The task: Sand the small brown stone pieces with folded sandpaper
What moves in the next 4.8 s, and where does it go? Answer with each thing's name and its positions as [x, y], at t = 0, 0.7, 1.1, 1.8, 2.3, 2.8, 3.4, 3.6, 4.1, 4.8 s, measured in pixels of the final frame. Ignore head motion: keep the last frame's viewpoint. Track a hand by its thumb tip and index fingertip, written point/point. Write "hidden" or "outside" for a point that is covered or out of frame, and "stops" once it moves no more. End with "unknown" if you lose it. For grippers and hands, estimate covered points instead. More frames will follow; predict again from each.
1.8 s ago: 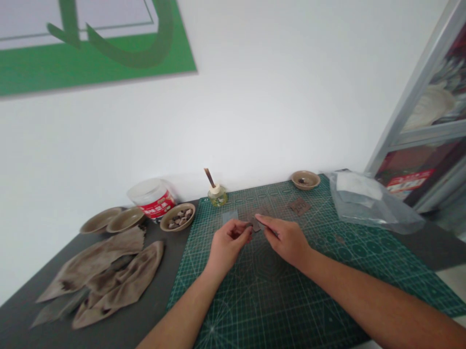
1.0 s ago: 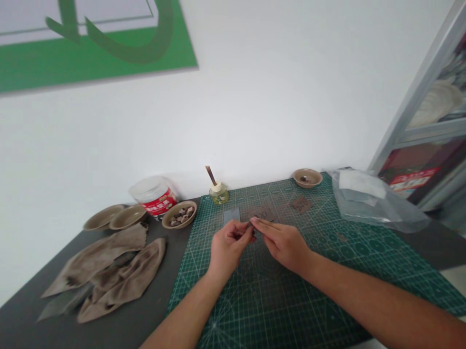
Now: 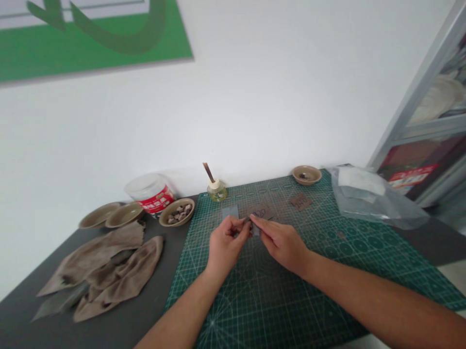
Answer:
light gray sandpaper piece: [256, 228] [259, 241] [259, 241] [259, 241] [257, 239] [255, 239] [255, 239] [260, 240] stops
small brown stone: [248, 222] [249, 223] [255, 229] [261, 233] [262, 234] [259, 238] [261, 236] [262, 230] [263, 238] [263, 234]
left hand: [250, 226]/[245, 231] [250, 225]/[246, 229] [256, 230]/[251, 235] [253, 245]/[258, 242] [261, 251]/[262, 235] [261, 251]/[260, 234] stops
right hand: [264, 235]/[249, 217] [262, 230]/[258, 215] [258, 237]/[254, 229] [266, 243]/[262, 240] [264, 242]/[262, 237] [264, 245]/[263, 240] [265, 241]/[263, 237] [264, 239]/[264, 236] [265, 243]/[263, 240] [264, 241]/[262, 236]

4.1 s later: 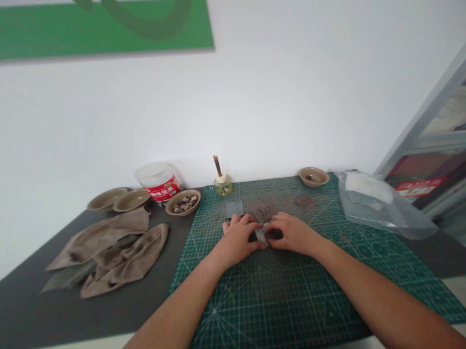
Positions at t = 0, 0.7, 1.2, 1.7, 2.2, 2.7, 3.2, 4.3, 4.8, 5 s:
light gray sandpaper piece: [261, 236] [263, 237] [264, 236] [263, 235] [263, 234] [255, 228] [231, 213] [214, 222] [206, 227] [206, 227]
small brown stone: [267, 234] [267, 230] [268, 224] [263, 226] [275, 211] [280, 207] [280, 209] [269, 231] [276, 236] [280, 240]
left hand: [265, 247]/[265, 228] [265, 247]/[264, 228] [266, 246]/[264, 228] [265, 248]/[263, 228] [263, 249]/[257, 227] [257, 238]/[258, 228] [230, 216]/[226, 212] [214, 219]/[212, 209] [287, 232]/[289, 198] unknown
right hand: [269, 239]/[267, 236] [267, 237]/[266, 232] [267, 235]/[268, 231] [266, 232]/[266, 228] [275, 215]/[277, 208] [280, 211]/[281, 203] [280, 214]/[279, 206] [275, 238]/[271, 234] [262, 203]/[255, 186] [292, 194]/[283, 156]

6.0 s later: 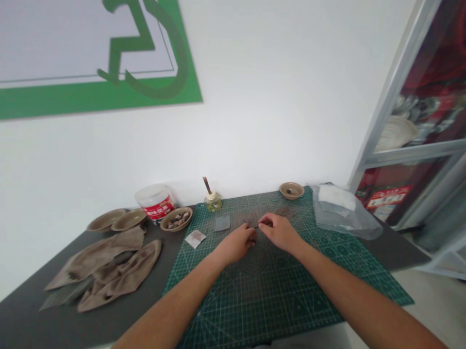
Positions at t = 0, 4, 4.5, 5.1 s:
small brown stone: [254, 238] [216, 256] [217, 257] [230, 253]
left hand: [251, 243]/[257, 242] [218, 262]/[219, 255] [217, 264]/[219, 257] [233, 263]/[232, 250]

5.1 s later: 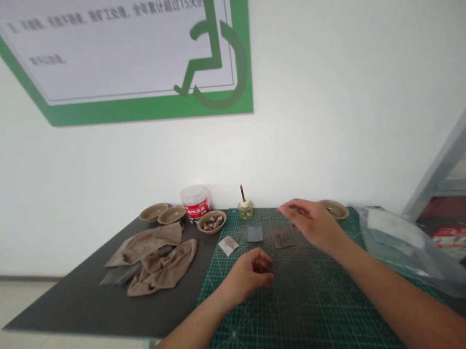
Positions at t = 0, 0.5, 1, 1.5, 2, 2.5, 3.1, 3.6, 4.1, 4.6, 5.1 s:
small brown stone: [270, 269] [271, 270] [271, 270] [269, 267] [265, 260] [260, 251] [261, 253] [261, 253] [264, 261] [268, 270] [269, 272]
thin wooden sticks: [242, 193] [242, 193] [246, 190] [246, 190] [273, 186] [287, 237] [285, 241] [284, 241] [292, 221] [254, 187] [252, 190]
left hand: [271, 281]/[270, 265] [274, 282]/[272, 269] [272, 282]/[271, 269] [268, 279]/[271, 266] [265, 268]/[266, 257] [265, 255]/[260, 248] [267, 258]/[261, 248] [267, 259]/[261, 249] [266, 267]/[264, 258] [266, 279]/[270, 271] [268, 281]/[273, 274]
right hand: [290, 223]/[288, 221] [232, 200]/[240, 192] [242, 187]/[245, 190] [243, 187]/[246, 190] [277, 179]/[277, 180] [305, 226]/[300, 228] [300, 230]/[296, 232] [301, 230]/[296, 233] [306, 213]/[303, 214] [257, 182]/[257, 184] [254, 183]/[255, 187]

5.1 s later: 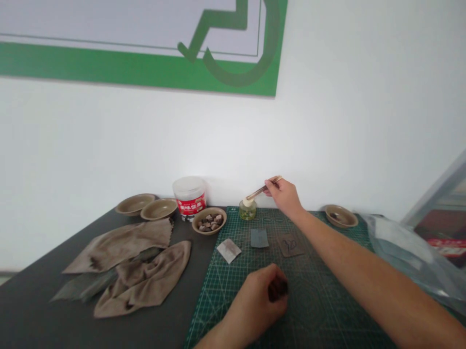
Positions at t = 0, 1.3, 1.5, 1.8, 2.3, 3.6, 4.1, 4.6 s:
small brown stone: [285, 289] [283, 289] [282, 287] [280, 280] [279, 276] [281, 278] [280, 277] [267, 278]
left hand: [284, 301]/[289, 291] [281, 302]/[288, 292] [279, 298]/[286, 289] [279, 288]/[283, 281] [280, 283]/[279, 276] [283, 284]/[282, 277] [279, 284]/[282, 277] [272, 282]/[272, 274]
right hand: [266, 181]/[265, 184] [251, 197]/[255, 195] [266, 205]/[267, 204] [324, 219]/[320, 221] [342, 219]/[334, 223] [344, 218]/[339, 220] [341, 210]/[338, 209] [275, 286]/[273, 269]

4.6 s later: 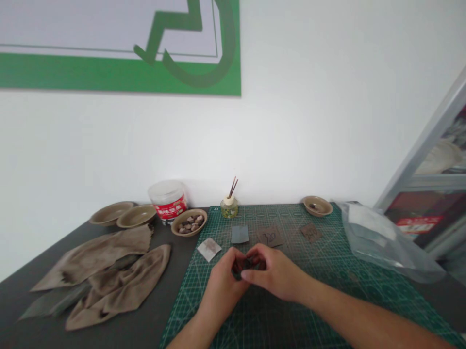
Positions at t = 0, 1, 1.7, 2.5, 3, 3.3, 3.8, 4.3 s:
left hand: [246, 275]/[246, 267] [249, 276]/[250, 262] [250, 275]/[252, 266] [251, 275]/[253, 268] [240, 261]/[242, 256] [197, 222]/[199, 221] [201, 219]/[201, 214] [198, 216]/[197, 212]
right hand: [246, 278]/[246, 262] [315, 199]/[319, 200] [313, 205]/[315, 205] [318, 208]/[321, 205] [318, 206]/[323, 205] [300, 236]/[301, 240] [291, 258]/[291, 262] [298, 246]/[298, 250]

